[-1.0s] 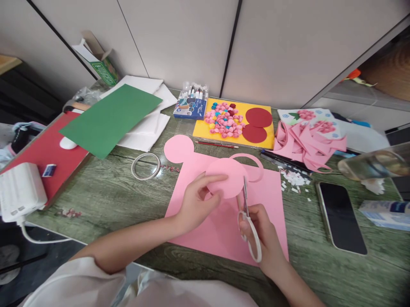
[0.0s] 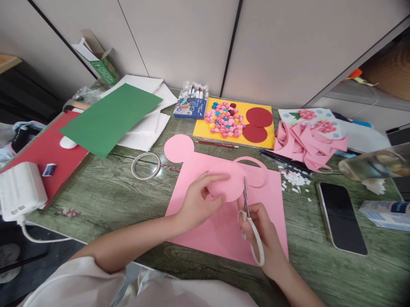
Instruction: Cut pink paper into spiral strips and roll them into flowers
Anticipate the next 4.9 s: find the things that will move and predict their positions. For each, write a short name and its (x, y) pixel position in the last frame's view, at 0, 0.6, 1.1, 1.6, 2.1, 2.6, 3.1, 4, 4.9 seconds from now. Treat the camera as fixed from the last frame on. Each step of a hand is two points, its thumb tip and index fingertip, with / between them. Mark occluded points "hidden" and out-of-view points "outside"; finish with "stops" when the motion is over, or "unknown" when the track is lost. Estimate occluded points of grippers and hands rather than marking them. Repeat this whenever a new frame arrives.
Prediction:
left hand: (222, 196)/(230, 179) (217, 193)/(229, 176) (223, 190)/(226, 174) (222, 196)/(230, 180) (217, 194)/(230, 178) (222, 190)/(226, 175) (222, 197)/(231, 180) (218, 188)/(226, 180) (223, 196)/(231, 181)

